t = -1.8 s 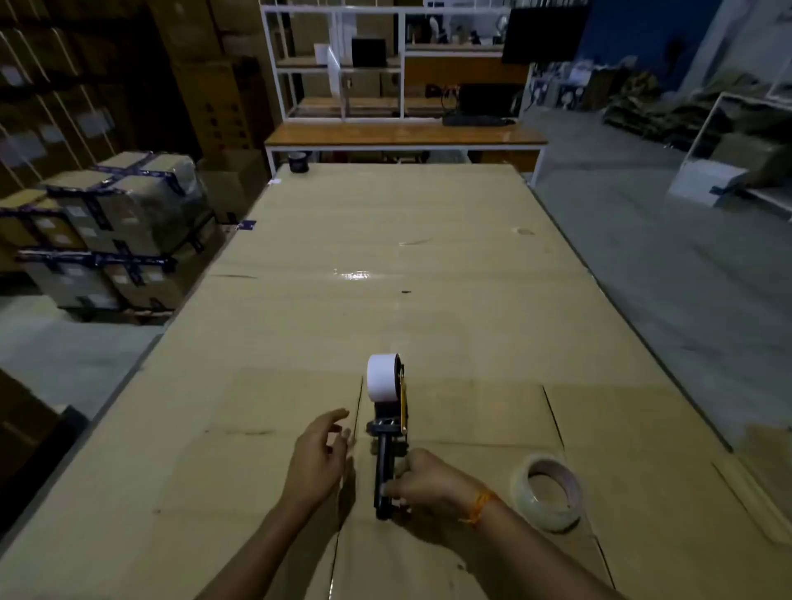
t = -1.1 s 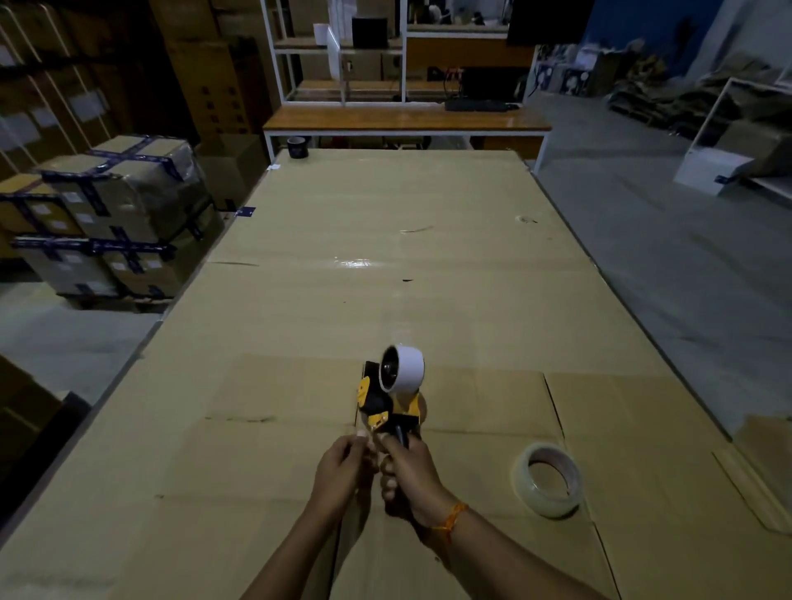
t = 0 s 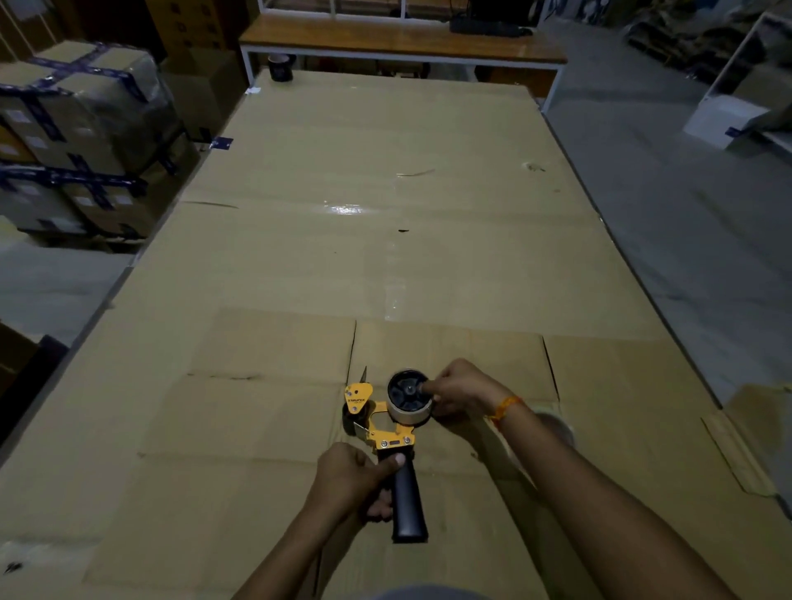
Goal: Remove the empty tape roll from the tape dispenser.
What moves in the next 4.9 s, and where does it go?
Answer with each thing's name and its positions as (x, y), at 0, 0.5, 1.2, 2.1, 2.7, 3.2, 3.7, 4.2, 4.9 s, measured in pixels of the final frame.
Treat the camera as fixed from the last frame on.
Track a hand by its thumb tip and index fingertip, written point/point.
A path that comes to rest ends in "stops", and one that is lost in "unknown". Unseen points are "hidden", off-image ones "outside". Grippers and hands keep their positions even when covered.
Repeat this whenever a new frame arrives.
yellow and black tape dispenser: (394, 438) (394, 432) (396, 433) (397, 453) (395, 460) (397, 453) (403, 442) (396, 435) (397, 435)
left hand: (401, 457)/(378, 496) (400, 444)/(369, 470) (401, 442)/(363, 454) (396, 405)/(400, 426) (399, 419)/(409, 416) (402, 417)/(405, 414) (391, 417)/(398, 412) (366, 383)/(370, 406) (378, 381)/(371, 387)
right hand: (422, 390)/(432, 396) (419, 398)/(436, 389) (419, 389)/(433, 383) (412, 376)/(414, 374) (411, 381)/(421, 383) (401, 378)/(418, 381) (403, 406)/(412, 416) (405, 396)/(420, 398) (406, 399)/(420, 404)

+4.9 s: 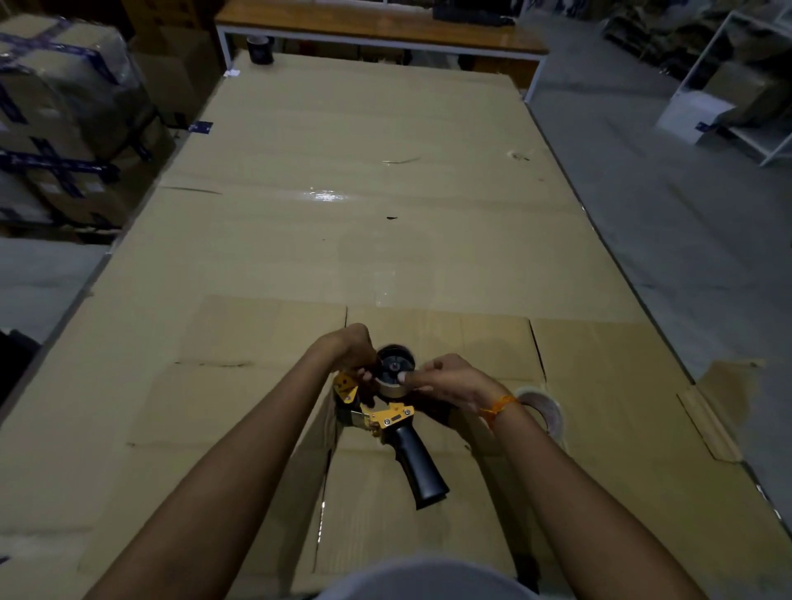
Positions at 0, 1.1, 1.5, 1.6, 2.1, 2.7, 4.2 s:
left hand: (372, 365)/(364, 371) (384, 411)/(399, 349) (392, 404)/(399, 358) (392, 404)/(398, 357) (388, 395)/(395, 353) (404, 381)/(384, 360) (405, 387)/(389, 347)
right hand: (401, 381)/(415, 386) (378, 407)/(392, 360) (380, 408)/(392, 361) (381, 406)/(392, 359) (380, 404)/(389, 355) (398, 391)/(391, 355) (380, 380)/(394, 342)

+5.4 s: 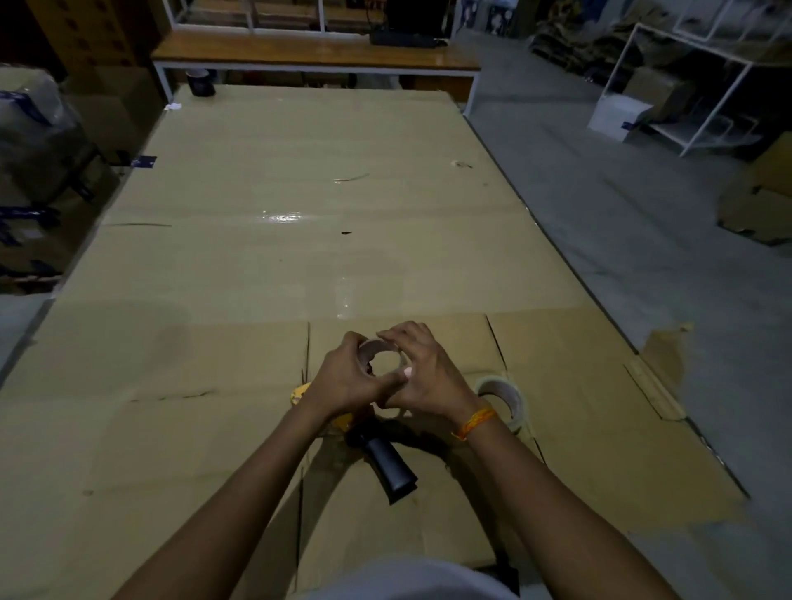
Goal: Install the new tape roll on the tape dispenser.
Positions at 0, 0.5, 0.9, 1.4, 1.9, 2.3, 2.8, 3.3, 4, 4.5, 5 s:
yellow and black tape dispenser: (359, 428) (353, 406) (353, 404) (352, 404) (352, 406) (351, 421) (348, 421) (349, 420) (349, 421) (346, 424) (344, 431)
empty cardboard tape core: (384, 362) (434, 393) (436, 386) stops
full roll of clear tape: (499, 403) (495, 404) (492, 405) (493, 400) (385, 340) (350, 364) (349, 375) stops
left hand: (410, 370)/(374, 349) (396, 425)/(390, 405) (388, 421)/(384, 401) (379, 427)/(376, 403) (380, 435)/(379, 410) (369, 440)/(352, 408) (356, 450)/(291, 396) (348, 441)/(297, 395) (338, 438)/(288, 401) (291, 434)/(288, 422) (296, 434)/(295, 425)
right hand: (377, 390)/(384, 333) (423, 415)/(444, 380) (478, 430)/(505, 353) (473, 426)/(505, 382) (360, 367)/(400, 324) (330, 393)/(360, 352) (332, 405)/(365, 360) (336, 401)/(359, 351) (353, 408)/(348, 376) (335, 411)/(334, 393) (337, 452)/(319, 429)

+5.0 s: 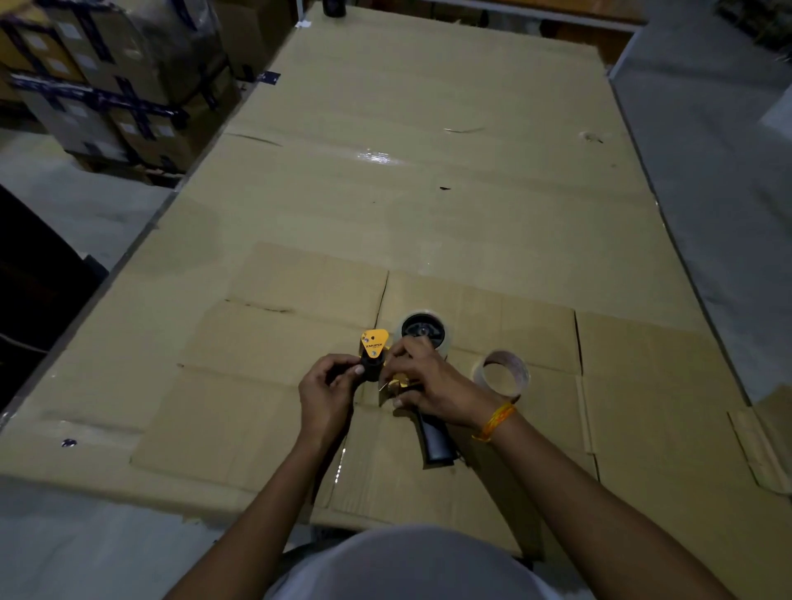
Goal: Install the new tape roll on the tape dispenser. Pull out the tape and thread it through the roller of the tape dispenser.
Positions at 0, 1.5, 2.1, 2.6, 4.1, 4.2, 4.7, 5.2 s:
yellow and black tape dispenser: (403, 386) (412, 379) (419, 379) (414, 382) (445, 373) (443, 373) (448, 374) (443, 378)
full roll of clear tape: (422, 334) (421, 338) (423, 338) (417, 339) (438, 331) hidden hidden hidden
left hand: (358, 373)/(359, 365) (401, 360)/(389, 360) (408, 369)/(398, 363) (394, 378)/(389, 378) (403, 341)/(400, 339) (405, 329)/(398, 328) (440, 299)/(419, 298) (424, 290)/(420, 285)
right hand: (394, 403)/(382, 376) (431, 356)/(426, 345) (448, 345)/(439, 337) (447, 359)/(434, 325) (457, 416)/(448, 412) (453, 420)/(448, 418) (444, 424)/(454, 428) (436, 432)/(431, 430)

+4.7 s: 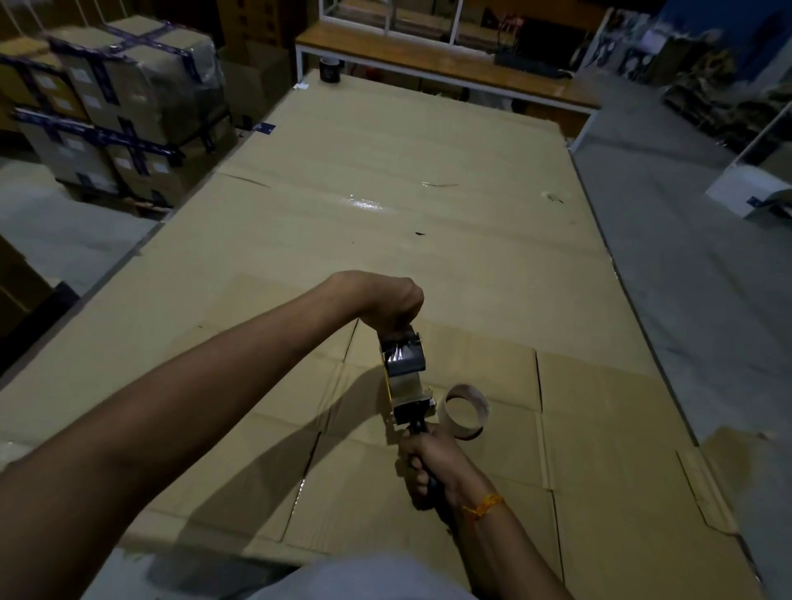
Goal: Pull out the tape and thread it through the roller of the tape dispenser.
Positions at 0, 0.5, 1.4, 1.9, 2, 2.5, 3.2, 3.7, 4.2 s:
left hand: (404, 330)/(384, 329) (390, 322)/(387, 318) (391, 325)/(393, 323) (384, 329)/(385, 325) (384, 329)/(386, 327) (391, 333)/(394, 328) (348, 337)/(348, 334) (362, 342)/(353, 334) (372, 318)/(368, 318)
right hand: (404, 455)/(412, 457) (396, 462)/(391, 460) (412, 402)/(396, 429) (406, 400)/(395, 457) (408, 397)/(401, 463) (410, 399)/(417, 457) (386, 411)/(412, 434) (381, 415)/(413, 430) (382, 413)/(414, 428)

